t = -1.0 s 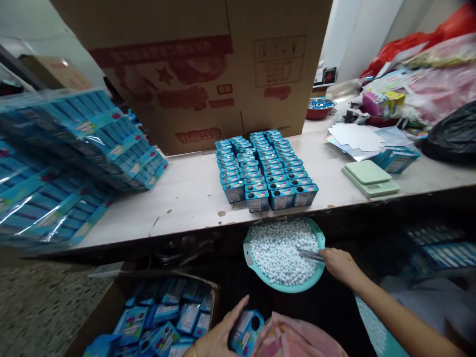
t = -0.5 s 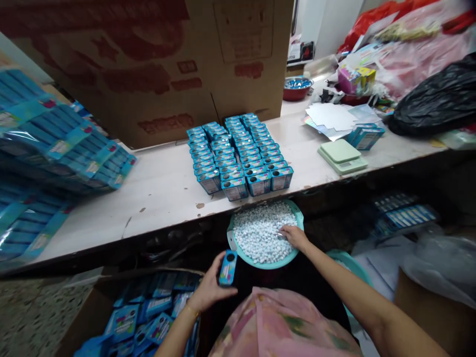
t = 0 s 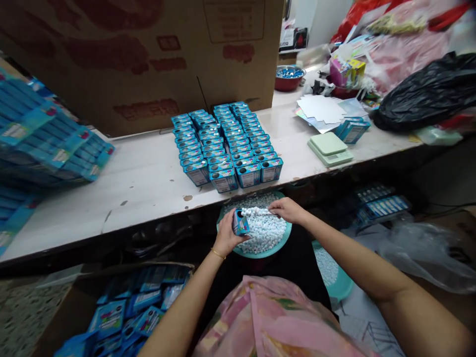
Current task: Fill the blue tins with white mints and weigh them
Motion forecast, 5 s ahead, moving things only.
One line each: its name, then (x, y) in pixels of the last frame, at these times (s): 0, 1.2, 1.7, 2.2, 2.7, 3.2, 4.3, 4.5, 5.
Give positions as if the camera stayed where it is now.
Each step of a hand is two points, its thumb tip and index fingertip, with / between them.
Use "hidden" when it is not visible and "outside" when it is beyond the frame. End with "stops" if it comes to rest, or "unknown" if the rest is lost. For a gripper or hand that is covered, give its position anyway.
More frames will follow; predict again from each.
blue mint tin: (241, 222) (231, 222) (242, 223) (242, 222) (243, 221) (233, 223) (243, 222) (244, 222) hidden
narrow metal scoop: (259, 211) (277, 211) (266, 223) (260, 210) (251, 207) (274, 223) (255, 211) (252, 209) (276, 223)
left hand: (249, 237)/(236, 209) (241, 230)/(225, 213) (249, 224)/(237, 211) unknown
right hand: (272, 211)/(269, 215) (290, 211)/(286, 213) (269, 221)/(266, 221) (272, 209)/(268, 211) (259, 204)/(256, 204) (287, 222)/(282, 223) (266, 207)/(263, 208) (260, 206)/(257, 204) (287, 222)/(281, 223)

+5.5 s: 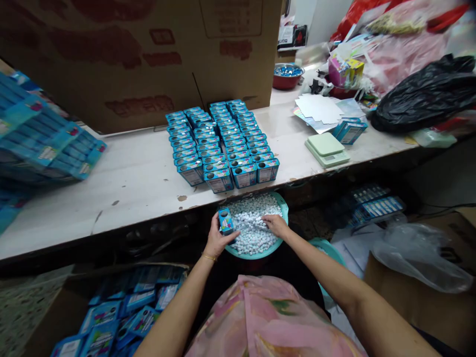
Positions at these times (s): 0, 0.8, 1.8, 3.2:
blue mint tin: hidden (239, 224) (235, 222) (209, 219)
narrow metal scoop: (257, 223) (249, 211) (257, 224) (273, 221)
right hand: (264, 221)/(261, 220) (261, 210)/(257, 209) (264, 223)/(260, 223) (285, 221)/(280, 223)

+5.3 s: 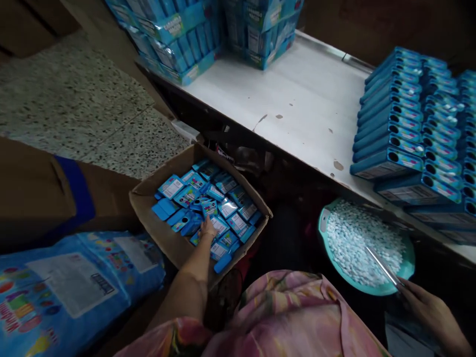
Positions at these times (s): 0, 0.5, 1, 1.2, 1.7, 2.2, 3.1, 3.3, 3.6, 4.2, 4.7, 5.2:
blue mint tin: hidden hidden (230, 231) (238, 229) (295, 267) (346, 238) (375, 246) (376, 244) (378, 246) (372, 244) (362, 231) (376, 240)
narrow metal scoop: (383, 268) (378, 266) (377, 266) (377, 267) (403, 282) (358, 237) (433, 267) (442, 269) (448, 273) (374, 256) (387, 251) (428, 260)
left hand: (218, 230)/(210, 216) (229, 237)/(225, 231) (228, 232)/(227, 230) (234, 229)/(235, 223) (294, 268)/(299, 251) (352, 242)/(339, 225) (372, 251)/(375, 235) (372, 251)/(374, 234) (374, 251)/(377, 235) (376, 243)/(365, 230) (362, 236)/(356, 217) (373, 246)/(374, 232)
right hand: (399, 288)/(393, 284) (390, 286)/(385, 278) unknown

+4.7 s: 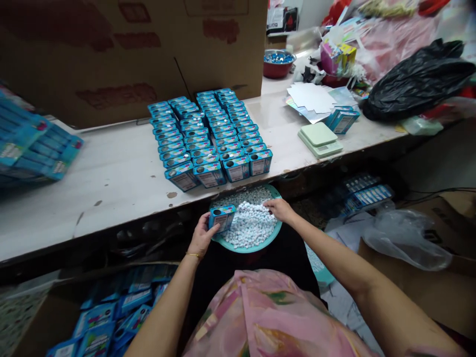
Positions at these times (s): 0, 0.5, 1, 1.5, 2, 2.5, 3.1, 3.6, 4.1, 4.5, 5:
blue mint tin: (222, 218) (230, 216) (229, 216) (233, 214) (222, 216) (227, 217) (227, 216) (228, 219) (224, 218) (228, 216) (228, 215)
narrow metal scoop: (254, 208) (243, 207) (244, 207) (258, 214) (255, 209) (244, 208) (244, 207) (258, 215) (254, 206) (244, 207) (240, 207)
left hand: (219, 224)/(214, 213) (230, 222)/(227, 211) (230, 222)/(227, 211) (229, 216)/(225, 210) (221, 223)/(214, 212) (228, 223)/(225, 212) (227, 223)/(222, 212) (226, 221)/(220, 213) (223, 225)/(217, 213) (230, 222)/(227, 212) (229, 221)/(226, 210)
right hand: (267, 207)/(261, 207) (256, 199)/(252, 201) (258, 200)/(255, 200) (267, 217)/(262, 216) (266, 211)/(262, 210) (260, 204)/(256, 207) (258, 200)/(257, 201) (267, 216)/(262, 216) (268, 207)/(262, 206) (258, 202)/(254, 205) (253, 198)/(248, 199)

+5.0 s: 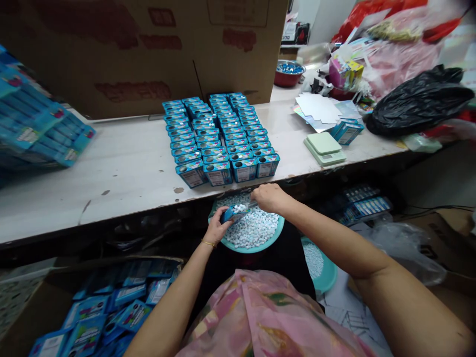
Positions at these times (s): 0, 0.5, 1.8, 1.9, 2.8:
blue mint tin: (232, 214) (232, 218) (230, 218) (227, 219) (193, 178)
narrow metal scoop: (246, 206) (275, 211) (246, 210) (249, 209) (263, 215)
left hand: (233, 220)/(230, 209) (227, 227)/(222, 215) (231, 224)/(227, 213) (228, 226)/(224, 215) (195, 195)/(177, 188)
right hand: (259, 199)/(254, 199) (288, 209)/(283, 211) (260, 204)/(257, 206) (267, 203)/(264, 206) (277, 218)/(269, 216)

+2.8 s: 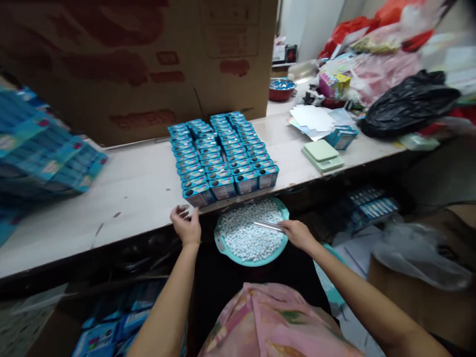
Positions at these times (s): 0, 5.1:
narrow metal scoop: (269, 226) (266, 240)
teal basin with a few mints: (327, 278) (89, 253)
left hand: (201, 211)/(184, 205) (106, 265)/(104, 248)
right hand: (282, 228)/(275, 227) (298, 246)/(294, 240)

